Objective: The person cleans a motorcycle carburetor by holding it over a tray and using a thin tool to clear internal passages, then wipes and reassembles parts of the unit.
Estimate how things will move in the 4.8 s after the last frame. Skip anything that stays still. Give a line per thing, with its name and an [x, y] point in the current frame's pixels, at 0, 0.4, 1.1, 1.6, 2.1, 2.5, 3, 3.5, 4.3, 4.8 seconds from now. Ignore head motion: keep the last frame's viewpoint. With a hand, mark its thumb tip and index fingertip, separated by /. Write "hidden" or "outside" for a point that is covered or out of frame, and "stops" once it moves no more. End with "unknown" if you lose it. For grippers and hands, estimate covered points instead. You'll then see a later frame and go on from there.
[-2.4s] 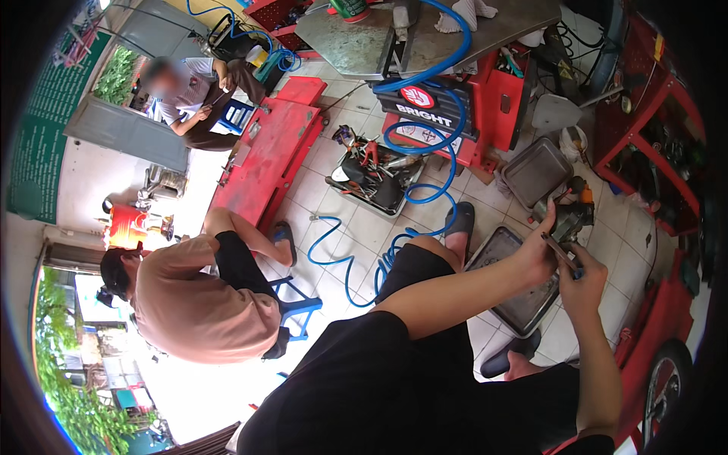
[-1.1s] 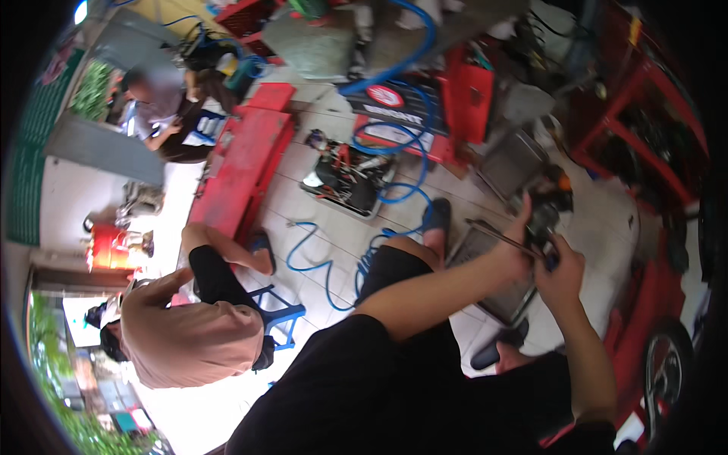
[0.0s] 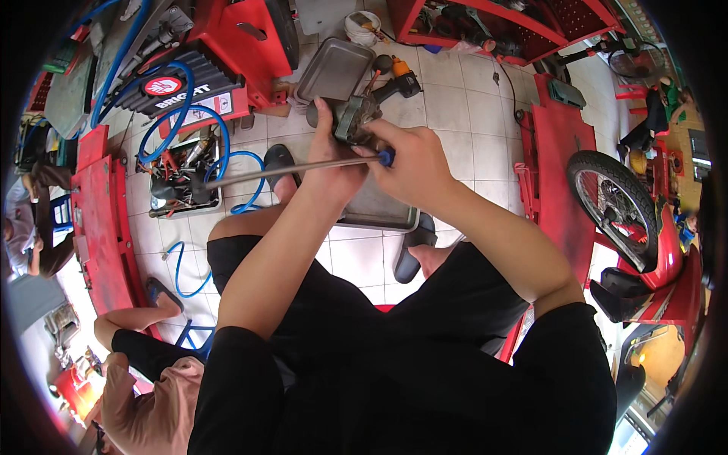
grey metal carburetor: [354, 119] [360, 120] [357, 117] [357, 116] [364, 114] [374, 118] [367, 111] [367, 115] stops
long blue-handled screwdriver: [313, 167] [307, 177] [312, 185] [317, 167] [324, 168] [360, 157] [365, 161] stops
left hand: [315, 101]/[366, 104] [319, 102]/[367, 106] [319, 98]/[368, 104] [318, 97]/[366, 102] [326, 95]/[371, 100] [338, 98]/[376, 104] [333, 99]/[373, 104] stops
right hand: [362, 153]/[368, 137] [362, 154]/[370, 138] [361, 155]/[369, 140] [363, 153]/[369, 137] [369, 152]/[375, 135] [379, 153]/[383, 135] [376, 153]/[381, 135] stops

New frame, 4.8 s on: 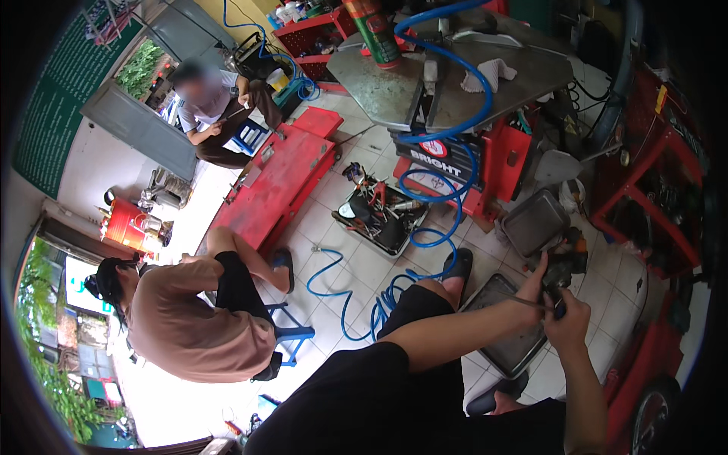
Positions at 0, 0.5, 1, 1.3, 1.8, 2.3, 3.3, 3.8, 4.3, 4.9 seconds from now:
grey metal carburetor: [556, 273] [559, 275] [542, 269] [554, 263] [552, 260] [548, 261] [549, 260] [558, 260] [561, 263] [543, 250]
long blue-handled screwdriver: [538, 304] [527, 311] [498, 296] [509, 284] [504, 283] [496, 309] [531, 302] [545, 289] [541, 309] [565, 291]
left hand: [544, 252]/[564, 271] [545, 252]/[566, 270] [536, 242]/[557, 256] [538, 235]/[564, 252] [534, 233]/[562, 251] [533, 232]/[559, 249] [536, 233]/[560, 248] [540, 231]/[565, 244] [540, 235]/[566, 244] [518, 234]/[539, 239]
right hand: [548, 300]/[557, 293] [552, 300]/[559, 288] [539, 294]/[553, 275] [542, 291]/[553, 282] [542, 288]/[551, 281] [545, 293]/[547, 276] [555, 287]/[565, 280] [561, 289]/[567, 277] [566, 294]/[569, 283] [561, 300]/[562, 303]

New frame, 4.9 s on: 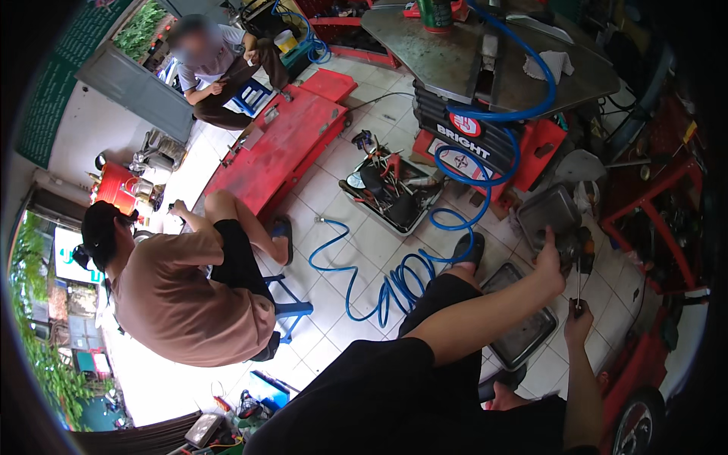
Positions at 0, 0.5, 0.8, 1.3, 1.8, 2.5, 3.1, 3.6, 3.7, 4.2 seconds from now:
grey metal carburetor: [568, 248] [558, 238] [559, 243] [557, 239] [561, 237] [562, 236] [559, 238] [567, 240] [558, 237] [560, 239]
long blue-handled screwdriver: [579, 291] [537, 335] [542, 339] [513, 352] [508, 351] [513, 356] [514, 339] [517, 347] [511, 340] [517, 353]
left hand: [546, 228]/[564, 236] [539, 216]/[564, 218] [545, 223]/[563, 230] [542, 219]/[561, 225] [544, 219]/[562, 223] [549, 217]/[566, 223] [551, 222]/[567, 227] stops
right hand: [574, 299]/[574, 302] [536, 330]/[533, 335] [528, 344]/[523, 350] [514, 349]/[515, 352] [503, 361]/[505, 365] [508, 365]/[505, 370] [507, 351]/[505, 355] [508, 356]/[507, 361] [505, 352]/[503, 356] [507, 362]/[501, 367]

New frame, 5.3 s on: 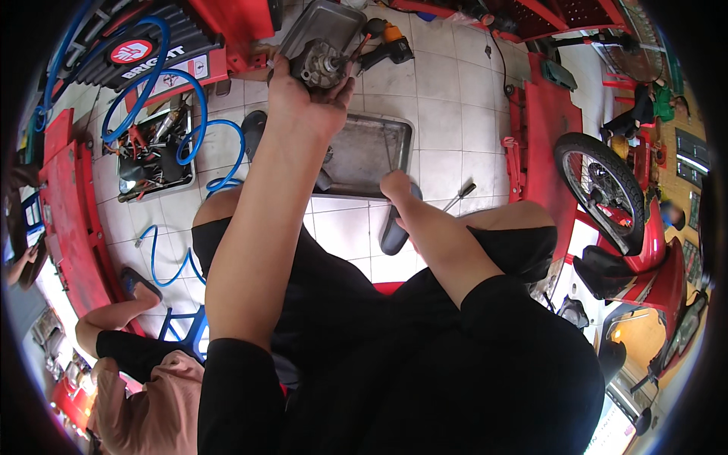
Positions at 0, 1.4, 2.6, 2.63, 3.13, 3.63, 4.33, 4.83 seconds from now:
grey metal carburetor: [321, 64] [322, 61] [257, 67] [256, 68] [257, 68] [276, 61] [258, 63] [260, 62]
long blue-handled screwdriver: [389, 159] [409, 164] [416, 91] [413, 90] [406, 89] [407, 97] [410, 90] [411, 90]
left hand: [279, 59]/[313, 46] [277, 57]/[312, 43] [214, 62]/[256, 37] [214, 62]/[255, 37] [213, 65]/[242, 42] [227, 57]/[261, 38] [215, 57]/[253, 37] [218, 59]/[257, 37]
right hand: [385, 178]/[388, 183] [402, 174]/[405, 176] [477, 131]/[455, 104] [476, 131]/[453, 104] [473, 129]/[449, 96] [479, 131]/[460, 100] stops

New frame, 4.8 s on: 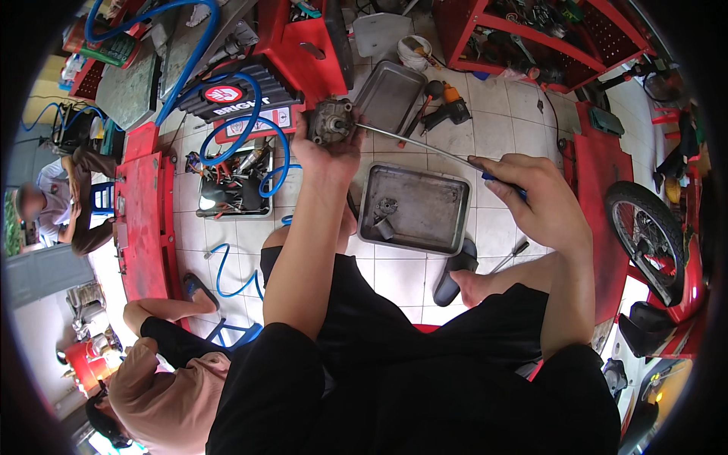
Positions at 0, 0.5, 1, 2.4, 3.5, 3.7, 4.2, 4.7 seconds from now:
grey metal carburetor: [332, 122] [343, 122] [366, 129] stops
long blue-handled screwdriver: [441, 152] [450, 155] [453, 164] [469, 138] [466, 141] [467, 139] [466, 140] [476, 139]
left hand: [299, 115]/[329, 101] [304, 108]/[331, 100] [329, 104]/[355, 106] [325, 107]/[350, 100] stops
right hand: [498, 185]/[482, 164] [497, 187]/[481, 166] [504, 185]/[490, 172] [529, 149]/[527, 126] [531, 137]/[526, 124] [530, 149]/[533, 123] [547, 138]/[539, 124] [535, 156]/[539, 125]

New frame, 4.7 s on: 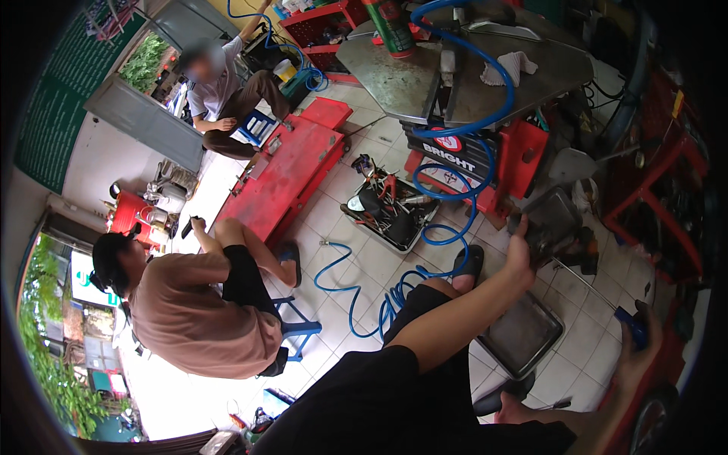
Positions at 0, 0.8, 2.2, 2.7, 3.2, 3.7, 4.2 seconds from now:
long blue-handled screwdriver: [602, 297] [604, 298] [604, 298] [606, 301] [612, 313] [609, 302] [606, 303]

